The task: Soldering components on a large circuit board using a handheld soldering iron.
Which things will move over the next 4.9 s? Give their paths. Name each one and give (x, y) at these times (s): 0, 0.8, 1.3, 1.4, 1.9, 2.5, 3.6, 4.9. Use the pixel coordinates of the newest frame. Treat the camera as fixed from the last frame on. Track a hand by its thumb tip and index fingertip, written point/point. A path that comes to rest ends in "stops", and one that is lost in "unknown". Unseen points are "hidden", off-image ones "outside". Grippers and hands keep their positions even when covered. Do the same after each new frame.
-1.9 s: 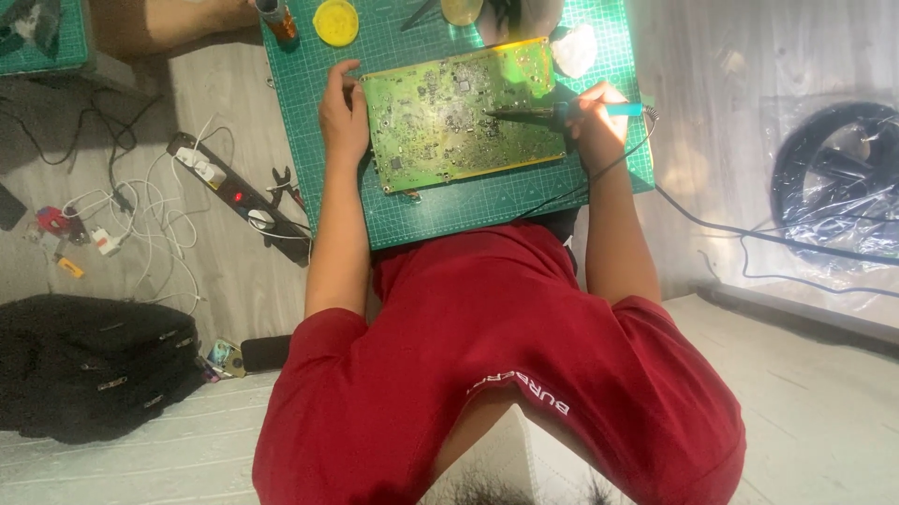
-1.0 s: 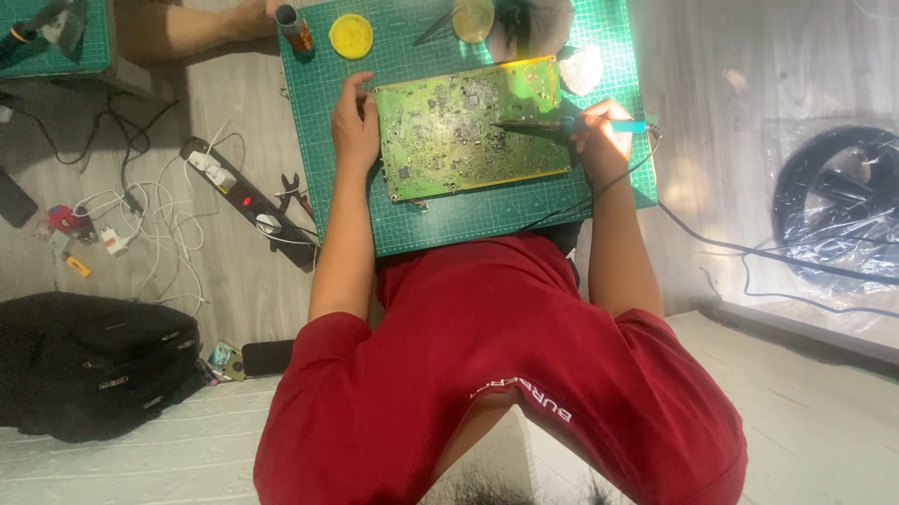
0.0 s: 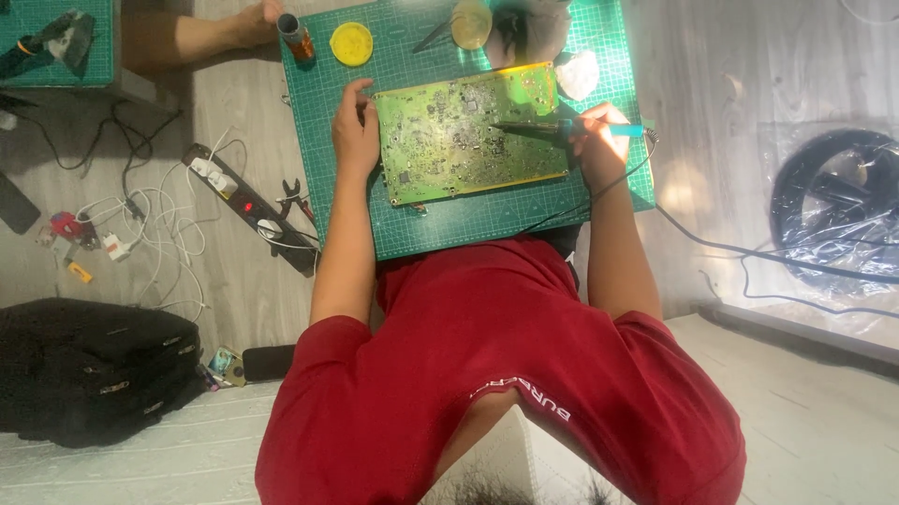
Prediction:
teal-handled soldering iron: (569, 126) (573, 127) (612, 119) (620, 119) (613, 117) (613, 121) (622, 116) (620, 116)
right hand: (588, 122)/(585, 124) (592, 122)/(593, 123) (629, 129)/(627, 117) (633, 133)/(635, 118) (619, 133)/(623, 117) (614, 150)/(619, 129) (626, 138)/(628, 118) (619, 138)/(622, 121)

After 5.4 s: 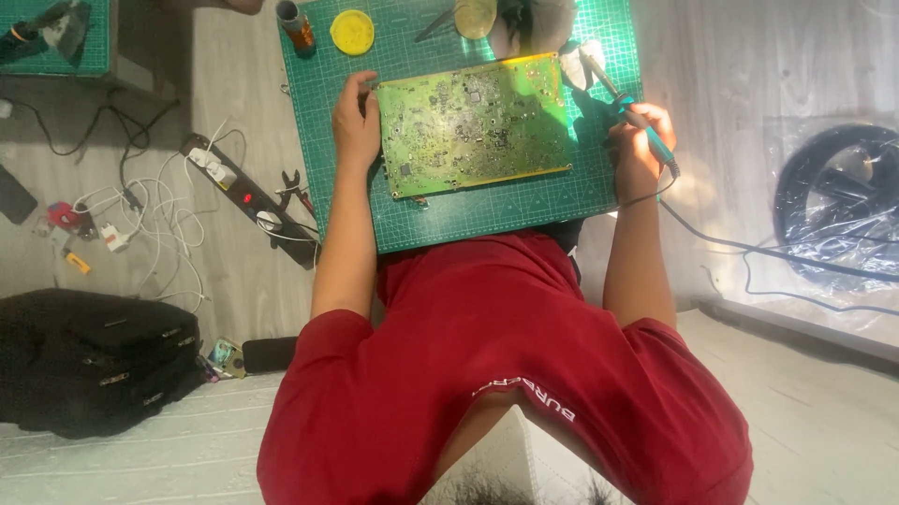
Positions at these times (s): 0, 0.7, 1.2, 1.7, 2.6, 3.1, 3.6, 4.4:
teal-handled soldering iron: (627, 108) (629, 104) (632, 106) (628, 105) (621, 105) (618, 106) (604, 107) (603, 111)
right hand: (633, 130)/(635, 110) (638, 121)/(644, 104) (645, 123)/(646, 113) (634, 132)/(641, 108) (614, 128)/(620, 120) (606, 132)/(611, 125) (596, 141)/(596, 120) (606, 143)/(596, 126)

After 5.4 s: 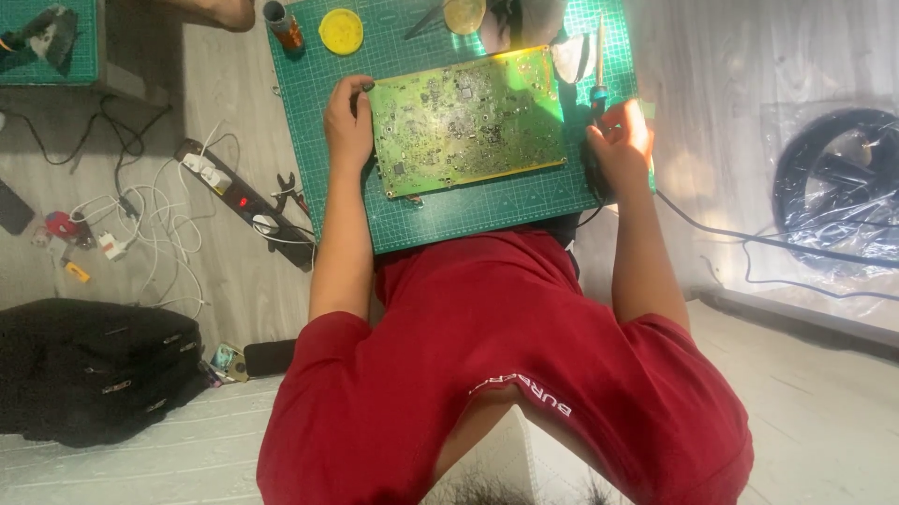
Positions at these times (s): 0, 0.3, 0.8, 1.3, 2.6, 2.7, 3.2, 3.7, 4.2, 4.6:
right hand: (593, 135)/(607, 124) (583, 138)/(598, 121) (571, 138)/(594, 118) (573, 132)/(596, 120) (582, 129)/(598, 134) (583, 129)/(597, 134) (579, 134)/(596, 136) (580, 133)/(594, 126) (599, 124)/(586, 120) (586, 132)/(596, 120)

